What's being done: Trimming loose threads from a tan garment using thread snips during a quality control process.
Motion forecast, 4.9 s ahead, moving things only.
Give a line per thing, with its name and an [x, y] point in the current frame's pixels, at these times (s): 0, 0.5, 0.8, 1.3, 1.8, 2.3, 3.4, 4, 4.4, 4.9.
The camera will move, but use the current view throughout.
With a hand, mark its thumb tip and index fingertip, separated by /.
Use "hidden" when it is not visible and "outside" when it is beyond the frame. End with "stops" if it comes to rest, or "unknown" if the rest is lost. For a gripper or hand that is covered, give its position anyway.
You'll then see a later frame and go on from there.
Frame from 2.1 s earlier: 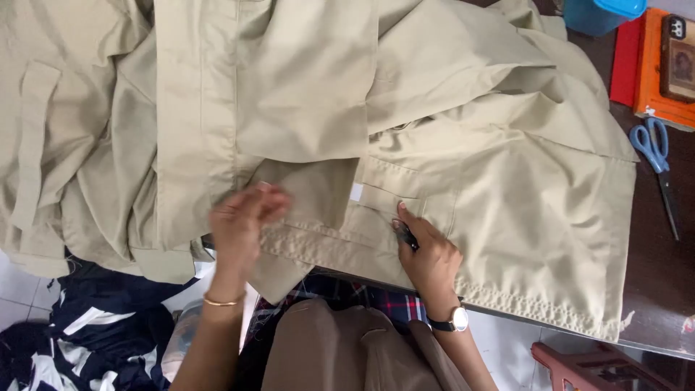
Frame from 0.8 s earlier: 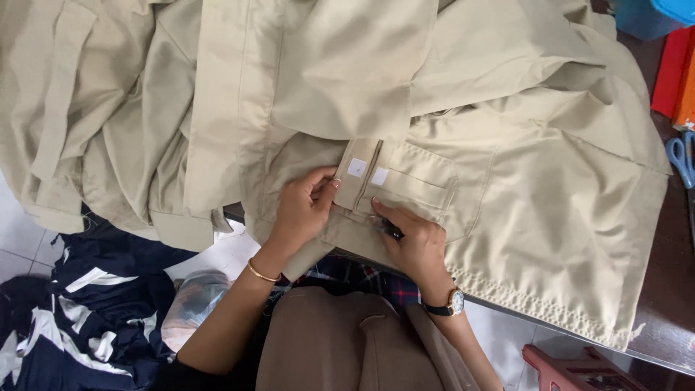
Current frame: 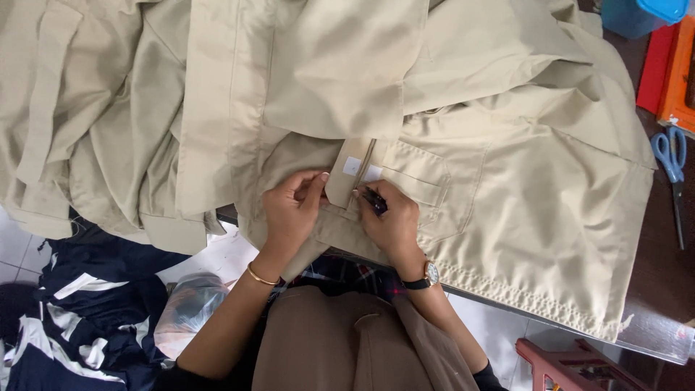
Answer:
dark thread snips: [374, 200] [369, 194] [375, 202] [373, 200] [363, 190] [358, 190] [369, 187] [365, 191] [380, 188] [390, 197]
left hand: [323, 175]/[326, 174] [343, 190]/[337, 180] [349, 192]/[348, 194] [347, 191]/[344, 205] [340, 191]/[342, 182] [338, 191]/[341, 182] [340, 191]/[342, 184] [345, 197]/[343, 190] [339, 189]/[335, 183] [353, 193]/[355, 182]
right hand: [355, 191]/[361, 189] [357, 191]/[358, 186] [363, 204]/[369, 198] [368, 200]/[372, 206] [355, 197]/[369, 182] [349, 193]/[362, 181] [360, 190]/[371, 181] [363, 195]/[373, 187] [372, 191]/[376, 183] [375, 197]/[377, 186]

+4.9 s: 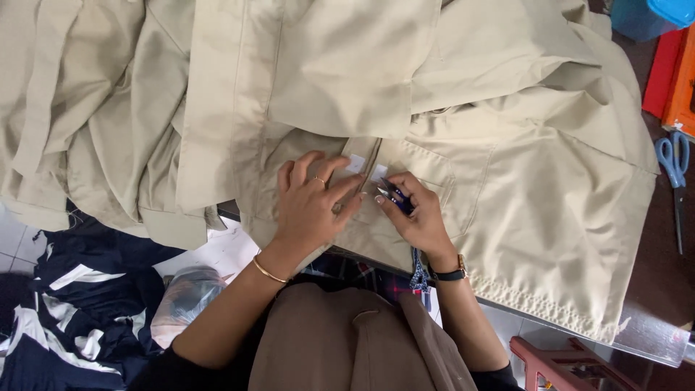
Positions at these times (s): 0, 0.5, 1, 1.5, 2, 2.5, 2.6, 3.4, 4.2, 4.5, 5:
dark thread snips: [395, 197] [403, 197] [401, 193] [399, 194] [375, 201] [375, 201] [376, 201] [429, 201] [423, 208] [422, 220] [414, 204]
tan garment with flap pocket: [445, 140] [446, 140] [446, 142] [448, 144] [449, 146] [447, 144] [448, 146] [448, 145] [452, 144] [456, 153] [448, 170]
left hand: [357, 191]/[360, 180] [365, 188]/[359, 184] [353, 179]/[356, 178] [361, 186]/[359, 184] [362, 181]/[355, 185] [360, 181]/[353, 186] [361, 181]/[353, 187] [385, 170]/[383, 156] [381, 145]/[331, 109] [363, 175]/[353, 190] [363, 188]/[353, 181]
right hand: [379, 196]/[382, 185] [387, 198]/[393, 189] [387, 195]/[395, 186] [385, 198]/[397, 188] [368, 203]/[377, 196] [367, 206]/[377, 197] [369, 205]/[377, 197] [429, 188]/[420, 189] [411, 202]/[409, 206] [403, 219]/[405, 218] [394, 197]/[393, 184]

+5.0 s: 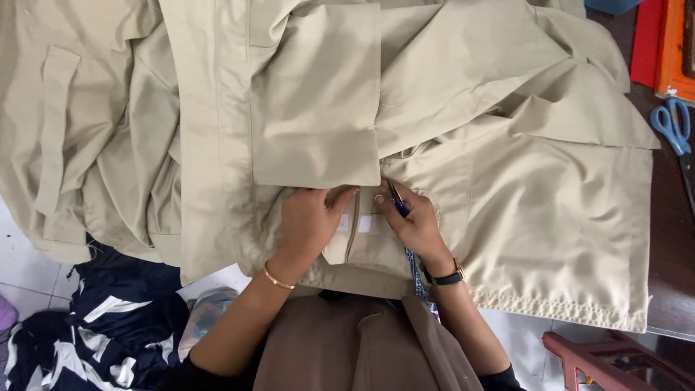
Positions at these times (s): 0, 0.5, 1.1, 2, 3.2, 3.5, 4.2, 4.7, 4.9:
dark thread snips: [396, 199] [402, 200] [402, 199] [394, 209] [374, 208] [373, 208] [377, 200] [371, 158] [372, 157]
left hand: [348, 190]/[339, 185] [340, 177]/[347, 182] [354, 182]/[359, 180] [349, 190]/[345, 192] [352, 186]/[340, 202] [347, 188]/[337, 200] [328, 241]/[330, 220] [342, 188]/[344, 184] [334, 187]/[342, 183]
right hand: [377, 194]/[374, 182] [380, 194]/[376, 187] [382, 192]/[375, 186] [381, 212]/[389, 201] [369, 209]/[376, 209] [367, 207]/[372, 210] [361, 202]/[350, 179] [368, 155]/[354, 143] [368, 157]/[355, 143]

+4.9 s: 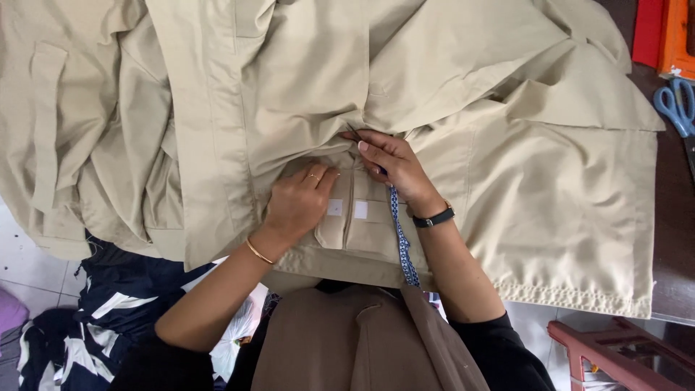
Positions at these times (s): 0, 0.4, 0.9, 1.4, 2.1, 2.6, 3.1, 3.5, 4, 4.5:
dark thread snips: [364, 144] [362, 144] [363, 145] [372, 171] [356, 184] [374, 177] [378, 177] [379, 179] [370, 200] [348, 207]
left hand: [327, 176]/[334, 172] [322, 172]/[325, 174] [338, 167]/[341, 172] [332, 168]/[333, 172] [331, 167]/[331, 173] [332, 181]/[331, 182] [301, 169]/[307, 174] [261, 247]/[250, 278] [323, 213]/[314, 191] [321, 207]/[313, 182]
right hand: [360, 144]/[346, 131] [359, 144]/[349, 131] [360, 145]/[352, 134] [354, 178]/[364, 161] [352, 192]/[363, 182] [371, 183]/[381, 173] [371, 182]/[382, 172] [370, 181]/[381, 176] [360, 205]/[367, 192] [344, 215]/[352, 200]

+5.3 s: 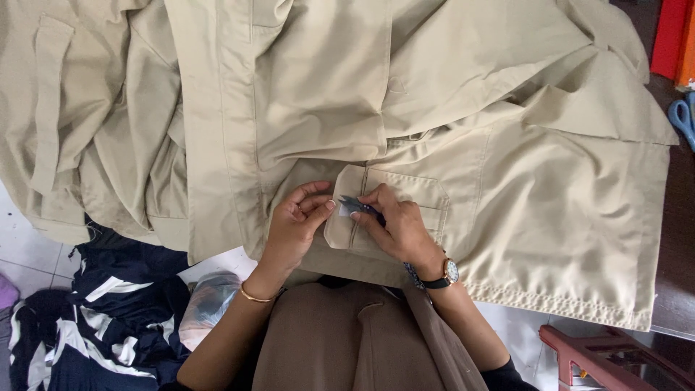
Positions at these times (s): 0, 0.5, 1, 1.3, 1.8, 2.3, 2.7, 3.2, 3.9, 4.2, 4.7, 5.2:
dark thread snips: [361, 207] [361, 224] [373, 250] [400, 235] [438, 211] [388, 248] [406, 246] [387, 247] [376, 246] [377, 246] [369, 245] [367, 245]
left hand: [332, 204]/[328, 184] [331, 203]/[326, 184] [329, 188]/[332, 196] [301, 181]/[312, 198] [320, 218]/[317, 201] [338, 219]/[323, 249] [337, 231]/[336, 233] [337, 222]/[344, 222] stops
right hand: [357, 214]/[366, 203] [356, 227]/[361, 216] [363, 257]/[365, 241] [390, 238]/[389, 224] [433, 206]/[414, 225] [368, 253]/[368, 233] [390, 257]/[392, 232] [380, 250]/[383, 234] [371, 250]/[376, 241] [374, 247]/[377, 242] [369, 249]/[375, 243] [369, 248]/[375, 248]

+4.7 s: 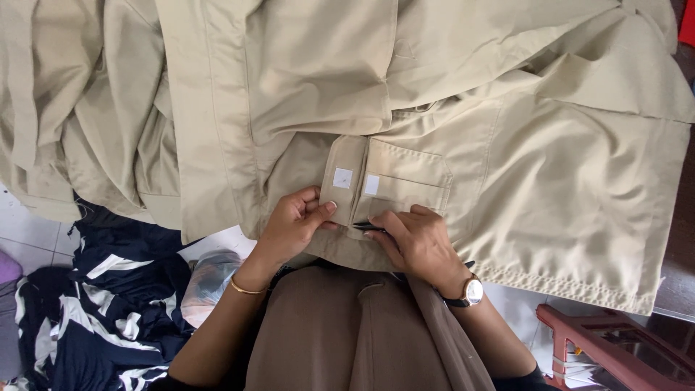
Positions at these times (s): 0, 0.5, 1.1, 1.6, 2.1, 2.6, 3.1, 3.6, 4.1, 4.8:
dark thread snips: [369, 226] [367, 227] [365, 239] [410, 228] [388, 285] [449, 238] [411, 220] [418, 227] [413, 182] [378, 161]
left hand: [336, 201]/[342, 204] [338, 202]/[342, 204] [336, 202]/[342, 203] [335, 202]/[340, 202] [338, 203]/[333, 195] [402, 246]/[401, 182] [386, 168]/[382, 146] [371, 147]/[362, 142] [361, 138]/[360, 141] [364, 138]/[365, 143]
right hand: [368, 230]/[375, 224] [369, 230]/[375, 229] [352, 229]/[346, 217] [398, 221]/[395, 234] [385, 290]/[379, 293] [431, 234]/[417, 212] [406, 218]/[399, 197] [408, 219]/[404, 204] [405, 181]/[400, 179] [372, 164]/[383, 170]

